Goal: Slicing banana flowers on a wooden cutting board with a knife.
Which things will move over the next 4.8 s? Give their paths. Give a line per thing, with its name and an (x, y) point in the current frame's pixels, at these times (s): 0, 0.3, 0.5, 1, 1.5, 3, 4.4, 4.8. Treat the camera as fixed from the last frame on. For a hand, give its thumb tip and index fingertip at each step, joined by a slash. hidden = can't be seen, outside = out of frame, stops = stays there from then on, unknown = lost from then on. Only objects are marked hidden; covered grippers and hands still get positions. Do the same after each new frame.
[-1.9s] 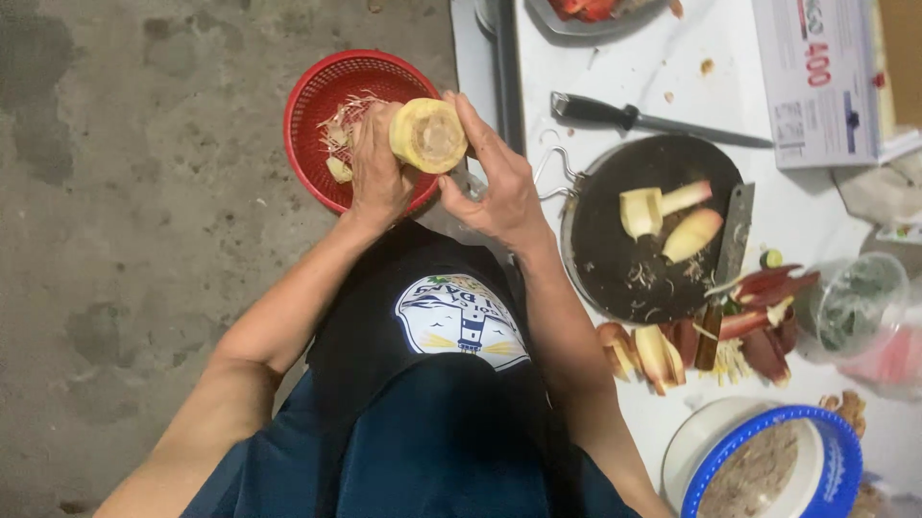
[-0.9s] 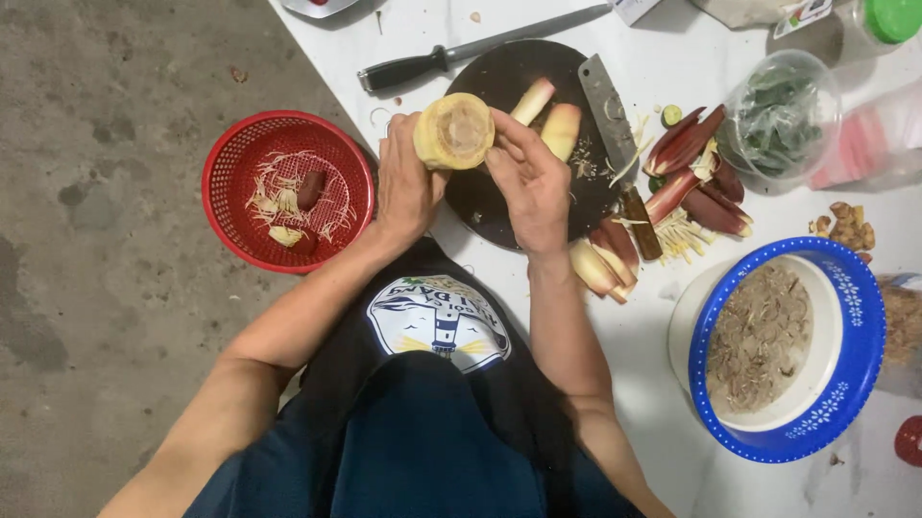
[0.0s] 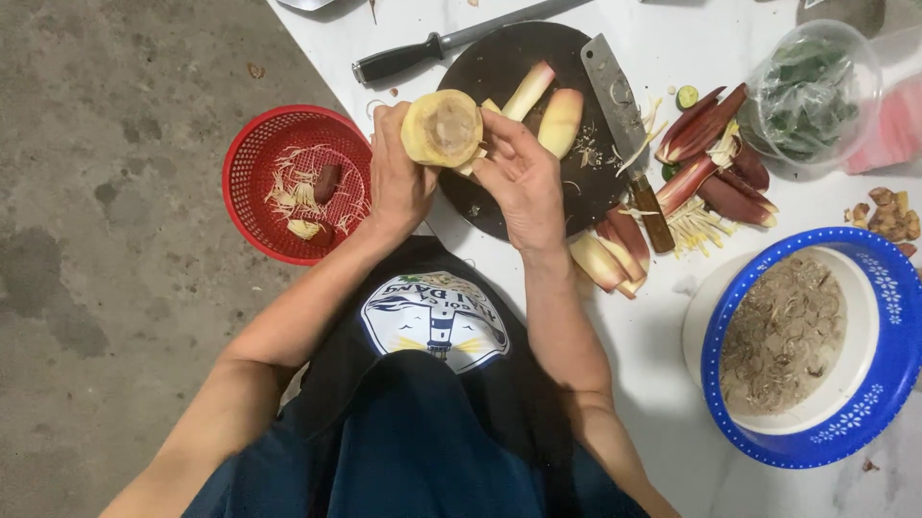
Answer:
banana flower core: (442, 129) (446, 135) (457, 125) (472, 132) (471, 137) (507, 138) (312, 136) (326, 166)
broad pale bract: hidden hidden hidden hidden hidden (583, 164) (533, 145) (533, 145)
left hand: (445, 146)/(415, 102) (434, 144)/(416, 106) (439, 151)/(424, 110) (461, 165)/(445, 122) (472, 175)/(459, 124) (486, 120)/(509, 171) (338, 141)/(346, 139) (319, 187)/(333, 187)
right hand: (475, 160)/(481, 110) (484, 153)/(479, 152) (505, 147)/(505, 149) (495, 155)/(495, 124) (508, 154)/(500, 122) (564, 143)/(561, 132) (320, 106)/(309, 81) (332, 164)/(322, 156)

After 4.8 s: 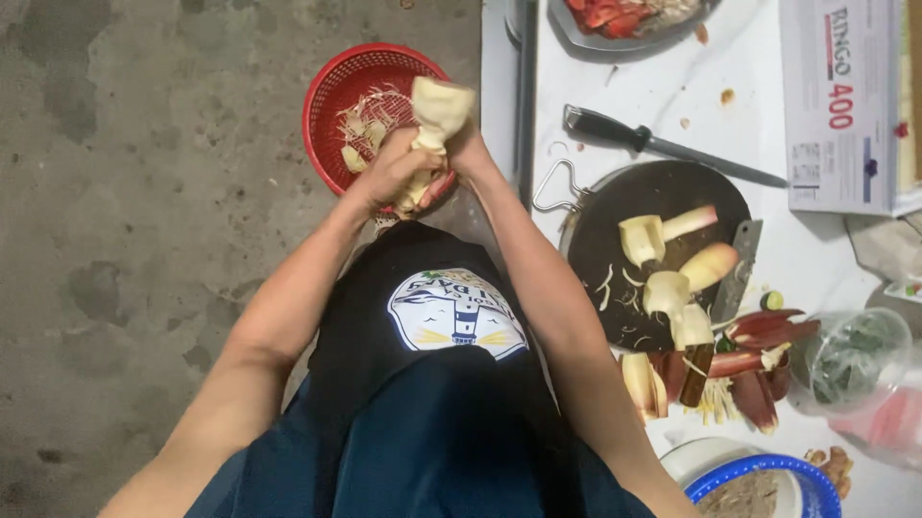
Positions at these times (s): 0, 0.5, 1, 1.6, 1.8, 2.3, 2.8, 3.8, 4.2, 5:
banana flower core: (435, 127) (406, 118) (393, 113) (400, 107) (408, 102) (403, 106) (404, 97) (422, 94) (411, 98) (388, 90)
cream banana flower bract: hidden hidden hidden hidden hidden hidden (434, 87) (446, 113) (438, 117) (429, 101)
left hand: (434, 153)/(441, 158) (414, 138)/(412, 113) (412, 135)/(407, 113) (428, 119)/(391, 77) (434, 120)/(396, 78) (438, 119)/(408, 77) (447, 117)/(413, 83) (438, 138)/(430, 89) (443, 125)/(431, 94) (426, 131)/(404, 81)
right hand: (431, 121)/(426, 106) (444, 110)/(440, 81) (403, 140)/(415, 113) (417, 135)/(427, 98) (427, 124)/(434, 91) (433, 116)/(430, 87) (439, 109)/(440, 76) (454, 117)/(446, 60) (447, 107)/(439, 67) (448, 104)/(442, 78)

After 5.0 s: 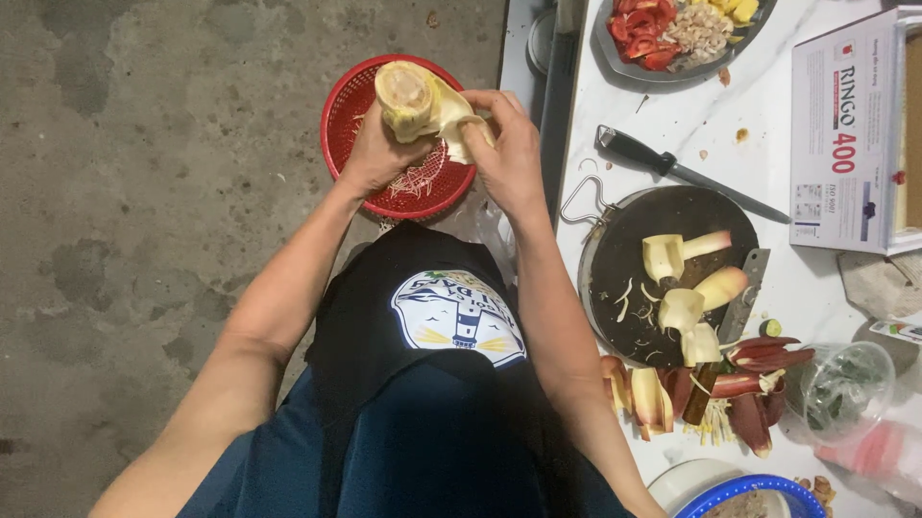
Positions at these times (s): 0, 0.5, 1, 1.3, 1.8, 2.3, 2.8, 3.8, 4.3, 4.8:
banana flower core: (406, 101) (421, 122) (406, 97) (404, 100) (387, 102) (384, 80) (391, 97) (401, 109) (410, 120) (409, 114)
cream banana flower bract: (455, 124) (479, 133) (574, 133) (722, 248) (740, 251) stops
left hand: (436, 143)/(419, 91) (442, 163)/(440, 115) (410, 131)/(425, 101) (392, 92)/(406, 122) (397, 111)/(371, 113) (393, 95)/(377, 87) (387, 68)/(391, 101) (424, 143)/(419, 112) (431, 151)/(428, 123) (436, 157)/(422, 116)
right hand: (468, 125)/(465, 99) (482, 126)/(473, 111) (592, 153)/(594, 146) (729, 269)/(737, 265) (598, 189)/(610, 170) (539, 197)/(541, 181) (462, 151)/(467, 126) (419, 131)/(426, 89) (435, 132)/(425, 93) (468, 108)/(453, 83)

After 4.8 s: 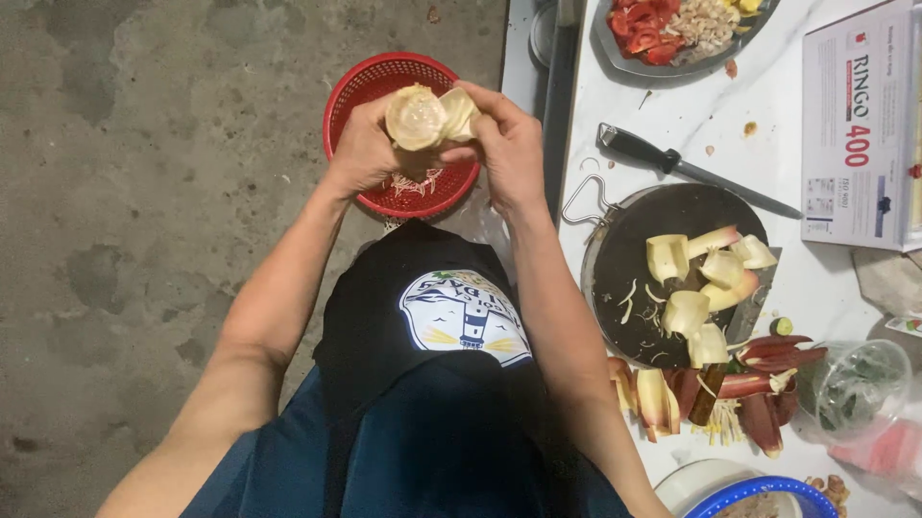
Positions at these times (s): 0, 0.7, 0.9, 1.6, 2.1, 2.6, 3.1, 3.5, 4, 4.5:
banana flower core: (415, 118) (385, 94) (388, 95) (399, 113) (400, 137) (402, 134) (390, 128) (394, 90) (417, 105) (422, 114)
small pale yellow bract: (458, 114) (411, 98) (424, 105) (712, 259) stops
left hand: (443, 161)/(429, 119) (418, 106)/(416, 99) (424, 108)/(423, 106) (380, 69)/(409, 113) (381, 100)/(411, 135) (392, 105)/(417, 125) (366, 86)/(403, 111) (362, 83)/(400, 79) (406, 130)/(414, 74) (406, 139)/(417, 81)
right hand: (475, 111)/(460, 85) (421, 97)/(432, 95) (436, 94)/(440, 98) (733, 290)/(784, 293) (424, 107)/(436, 83) (426, 106)/(422, 92) (442, 111)/(437, 103) (412, 114)/(421, 71) (432, 134)/(437, 73) (445, 143)/(433, 84)

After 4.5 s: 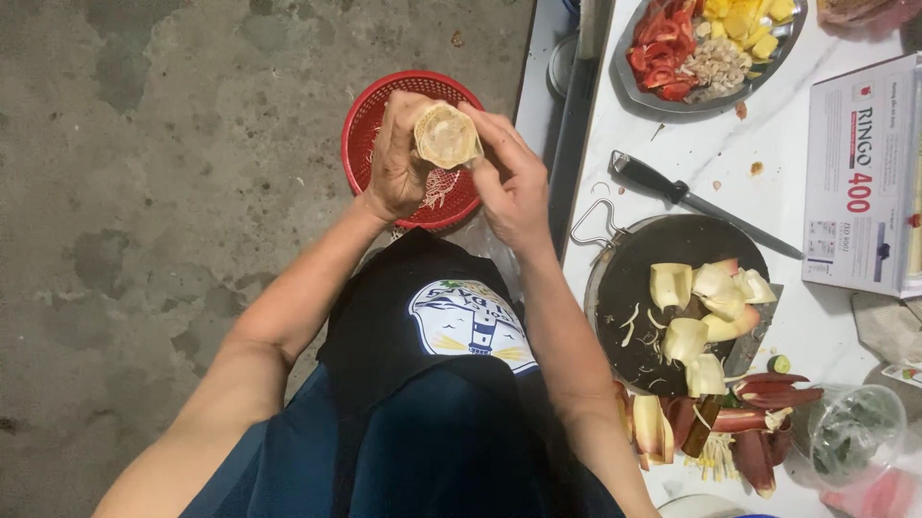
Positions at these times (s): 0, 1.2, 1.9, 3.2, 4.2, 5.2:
small whitish bract: hidden (477, 168) hidden (495, 142) (583, 188) (688, 300)
left hand: (429, 159)/(441, 108) (461, 189)/(451, 127) (463, 156)/(451, 117) (471, 172)/(473, 128) (424, 112)/(453, 114) (417, 124)/(434, 143)
right hand: (466, 165)/(458, 110) (488, 156)/(475, 120) (509, 144)/(492, 121) (496, 140)/(494, 127) (601, 176)/(599, 160) (453, 145)/(454, 136)

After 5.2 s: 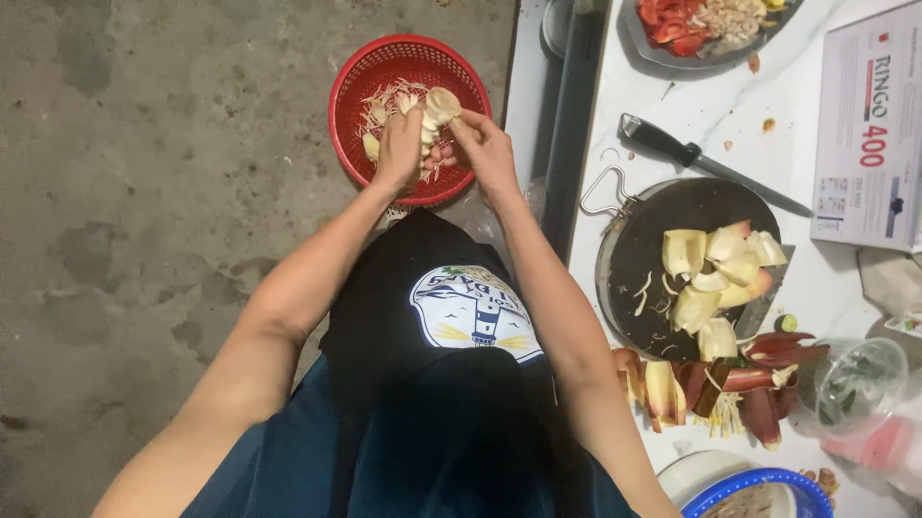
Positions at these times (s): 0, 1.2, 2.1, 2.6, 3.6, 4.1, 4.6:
banana flower core: (436, 115) (444, 121) (436, 153) (432, 154) (417, 153) (440, 136) (475, 155)
squarish pale yellow bract: (683, 252) (683, 252) (683, 252) (683, 252) (683, 252) (683, 252) (668, 238)
tiny whitish bract: hidden hidden (464, 133) (463, 130) (464, 136) (541, 192) (626, 253)
left hand: (419, 103)/(437, 123) (418, 106)/(424, 86) (423, 93)/(466, 130) (441, 115)/(462, 142) (421, 90)/(445, 134) (464, 148)/(460, 102) (633, 258)/(642, 238)
right hand: (457, 125)/(457, 115) (466, 130)/(451, 114) (467, 119)/(459, 109) (470, 116)/(472, 89) (470, 129)/(466, 114) (519, 163)/(520, 159) (726, 286)/(740, 280)

